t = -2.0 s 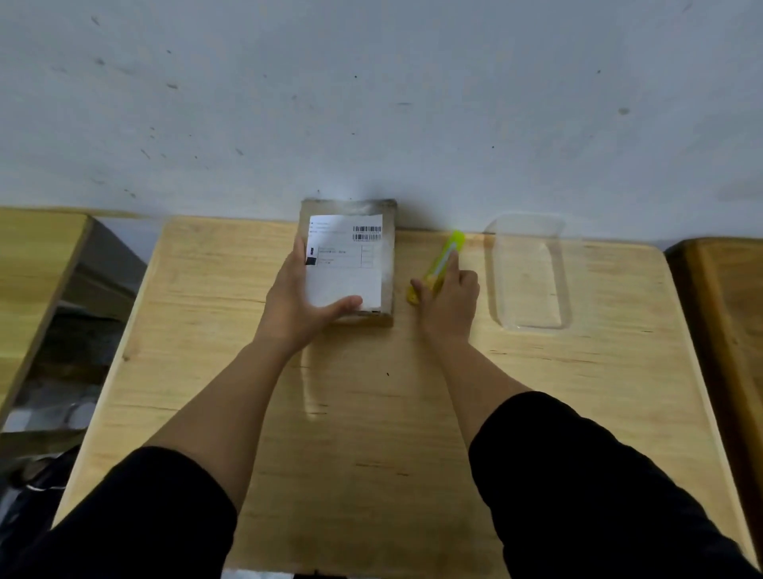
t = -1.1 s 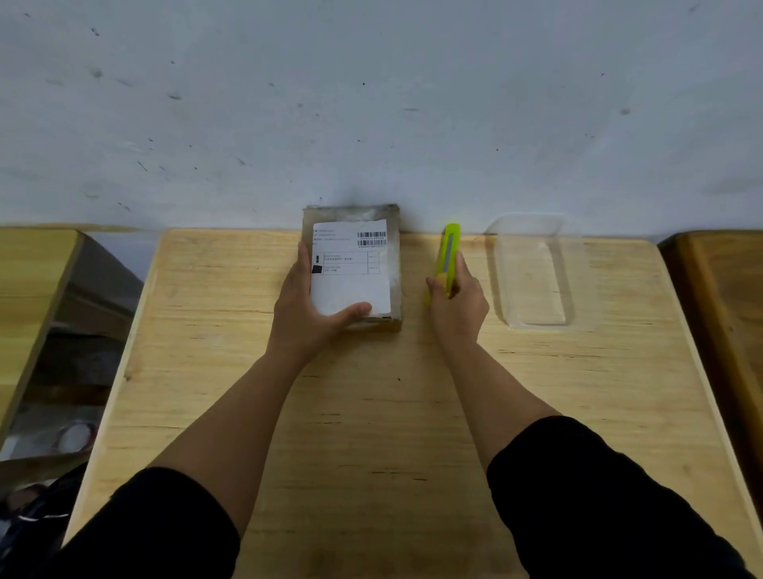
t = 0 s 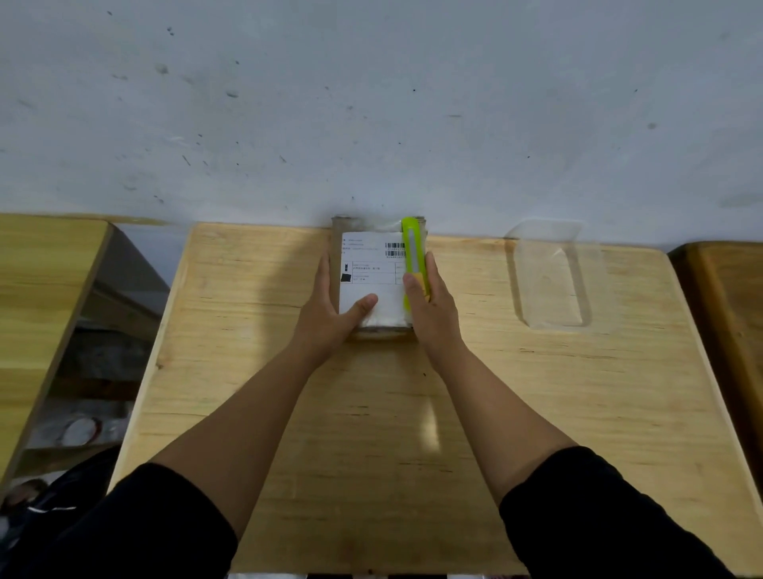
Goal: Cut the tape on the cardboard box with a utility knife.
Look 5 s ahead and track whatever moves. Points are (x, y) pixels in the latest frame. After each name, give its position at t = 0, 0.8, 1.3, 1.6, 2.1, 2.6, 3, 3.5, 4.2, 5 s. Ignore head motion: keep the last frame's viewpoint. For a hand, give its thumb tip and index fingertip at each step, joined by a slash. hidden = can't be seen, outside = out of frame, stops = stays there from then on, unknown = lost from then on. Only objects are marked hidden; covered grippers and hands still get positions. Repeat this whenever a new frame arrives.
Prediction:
cardboard box with white label: (378, 277) (369, 418) (373, 422) (376, 421) (377, 420) (382, 418) (382, 421) (382, 422) (376, 422) (373, 420)
yellow-green utility knife: (414, 260) (415, 401) (442, 389) (445, 370) (425, 353) (411, 325) (420, 325) (451, 327) (488, 408) (461, 454)
left hand: (378, 296)/(324, 249) (366, 450)/(312, 373) (376, 442)/(318, 364) stops
right hand: (408, 272)/(429, 251) (403, 424)/(431, 387) (446, 412)/(445, 392) (451, 401)/(449, 362) (432, 369)/(431, 344) (419, 332)/(410, 317) (429, 333)/(417, 320) (462, 335)/(448, 315) (494, 421)/(493, 388) (467, 468)/(469, 432)

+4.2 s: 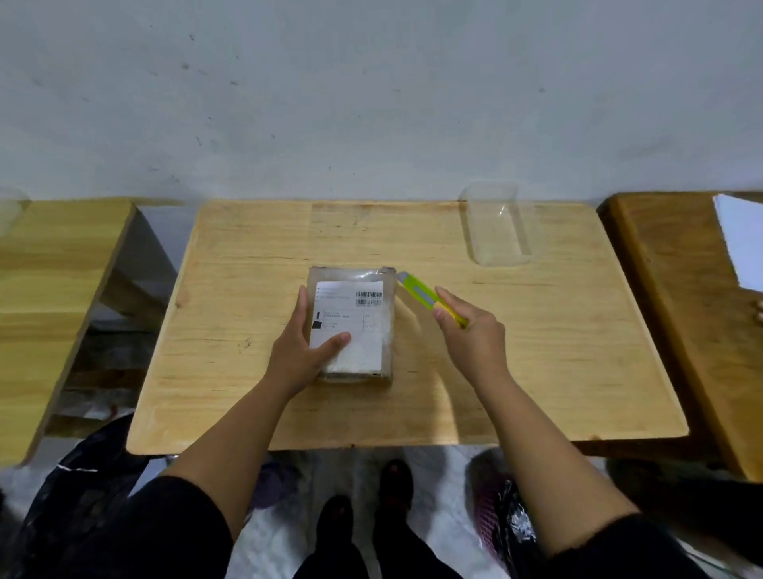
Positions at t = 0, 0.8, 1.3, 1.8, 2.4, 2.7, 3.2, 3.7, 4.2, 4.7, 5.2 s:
yellow-green utility knife: (433, 300) (414, 334) (420, 370) (376, 365) (346, 363) (345, 364) (402, 368) (424, 339) (395, 348) (401, 352) (434, 251)
left hand: (351, 332)/(301, 283) (348, 332)/(300, 283) (347, 332)/(301, 283) (323, 321)/(304, 285) stops
right hand: (437, 307)/(437, 287) (417, 340)/(420, 320) (422, 376)/(424, 355) (399, 381)/(384, 354) (367, 369)/(346, 353) (373, 361)/(343, 352) (422, 371)/(398, 354) (428, 347)/(423, 326) (397, 354)/(399, 335) (411, 371)/(413, 348) (435, 270)/(444, 259)

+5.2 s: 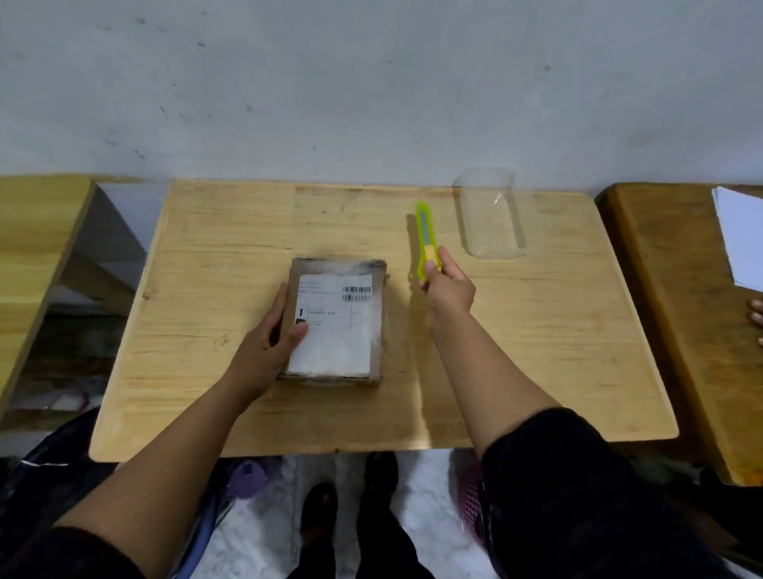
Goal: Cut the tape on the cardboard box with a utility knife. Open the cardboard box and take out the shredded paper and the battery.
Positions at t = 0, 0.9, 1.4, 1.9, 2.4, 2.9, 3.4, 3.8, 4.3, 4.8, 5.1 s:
cardboard box with white label: (335, 321) (334, 323) (342, 308) (357, 291) stops
yellow-green utility knife: (427, 242) (427, 215) stops
left hand: (306, 320)/(284, 279) (310, 324)/(286, 285) (303, 355)/(271, 296) (303, 292)/(288, 269) (328, 329)/(283, 270) (327, 324)/(283, 268) (329, 322)/(287, 269) (332, 322)/(289, 270) (331, 321)/(287, 267) (331, 322)/(284, 266) (311, 292)/(291, 265)
right hand: (428, 264)/(438, 252) (404, 244)/(418, 231) (388, 280)/(402, 258) (377, 334)/(417, 295) (377, 330)/(389, 303) (383, 315)/(385, 312) (381, 311)/(383, 313) (392, 233)/(387, 226) (400, 184)/(417, 153) (396, 220)/(404, 201) (396, 259)/(406, 234)

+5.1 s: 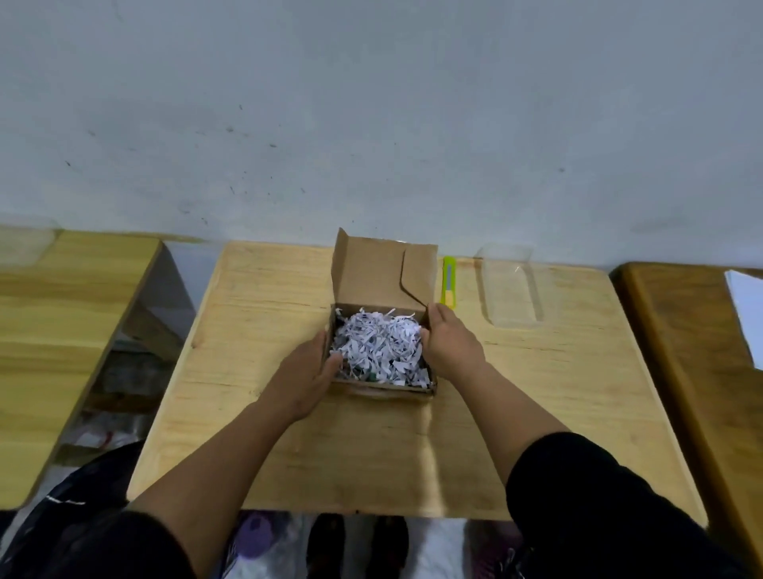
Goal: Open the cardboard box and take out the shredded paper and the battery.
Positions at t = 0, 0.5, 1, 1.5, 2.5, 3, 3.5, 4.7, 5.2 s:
bunch of white shredded paper: (380, 349) (380, 349) (381, 342) (383, 347) (383, 346) (382, 320) (404, 298) (528, 381) (540, 384)
left hand: (343, 354)/(327, 326) (358, 304)/(347, 273) (372, 356)/(366, 293) (378, 369)/(376, 312) (368, 360)/(376, 317) (374, 331)/(380, 295) (386, 323)/(395, 255) (523, 399)/(513, 350) (529, 400)/(539, 361)
right hand: (421, 325)/(431, 302) (405, 321)/(421, 287) (377, 365)/(397, 300) (367, 377)/(395, 311) (378, 376)/(389, 317) (382, 351)/(388, 289) (402, 337)/(421, 262) (540, 405)/(541, 350) (556, 389)/(549, 364)

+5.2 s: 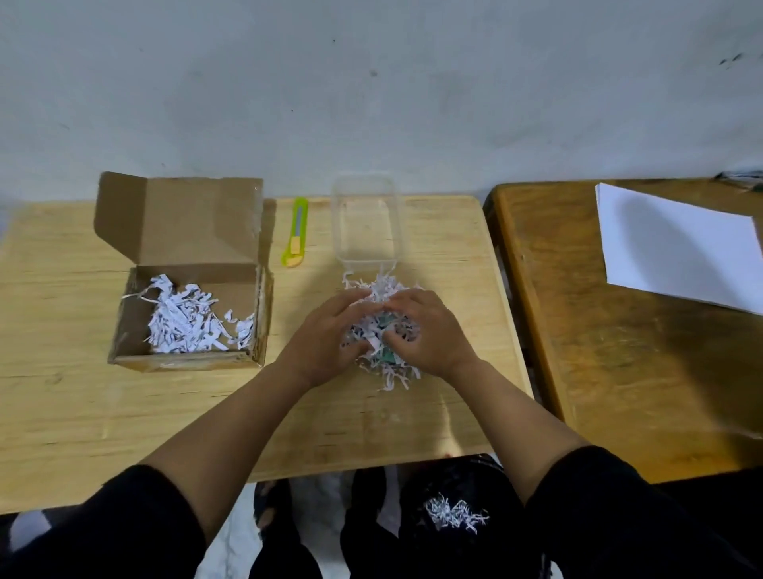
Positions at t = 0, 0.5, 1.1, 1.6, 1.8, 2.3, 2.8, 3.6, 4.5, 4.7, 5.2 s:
battery in mint-green pack: hidden (378, 324) (378, 324) (378, 324) (378, 324) (381, 321) (379, 319) (370, 317) (410, 262) (437, 234) (450, 217)
left hand: (365, 348)/(376, 305) (315, 357)/(326, 340) (312, 347)/(319, 338) (333, 341)/(342, 315) (350, 358)/(358, 337) (364, 321)/(367, 307) (347, 326)/(347, 304) (335, 332)/(336, 301) stops
right hand: (387, 333)/(385, 306) (428, 326)/(424, 324) (415, 321)/(415, 306) (397, 332)/(395, 306) (389, 351)/(378, 329) (397, 328)/(399, 317) (399, 330)/(395, 298) (390, 332)/(396, 302) (425, 286)/(434, 272) (444, 258)/(458, 251) (453, 230)/(468, 223)

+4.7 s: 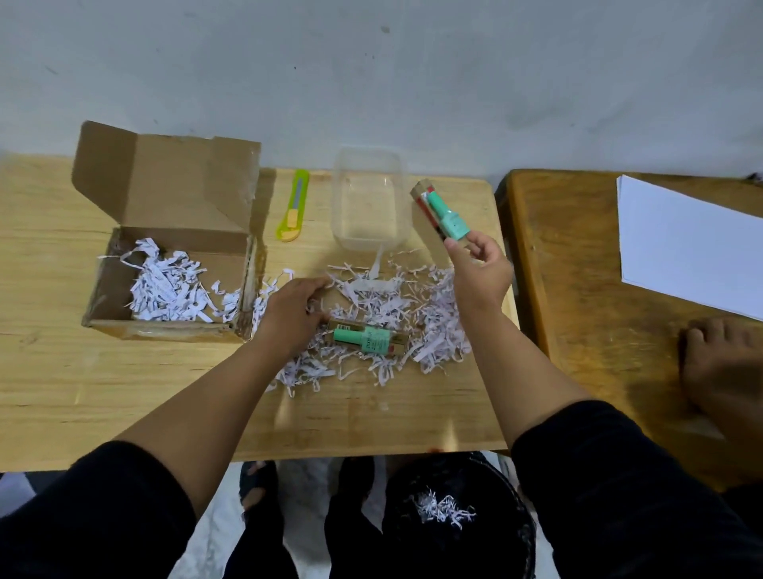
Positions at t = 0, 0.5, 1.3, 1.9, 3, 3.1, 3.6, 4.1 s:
battery in mint-green pack: (442, 214) (458, 200) (449, 207) stops
battery in mint-green pack: (366, 339) (366, 339) (366, 339) (365, 340) (378, 319) (374, 323) (406, 285) (451, 215)
left hand: (328, 313)/(327, 277) (330, 311)/(328, 275) (326, 301)/(335, 283) (338, 349)/(341, 311) (344, 326)/(336, 292) (340, 328)/(337, 298) (335, 330)/(335, 318) (341, 322)/(339, 323)
right hand: (448, 240)/(464, 234) (460, 214)/(477, 207) (406, 281)/(418, 261) (377, 360)/(389, 325) (392, 335)/(405, 308) (389, 339)/(403, 311) (419, 303)/(433, 280) (455, 233)/(469, 225)

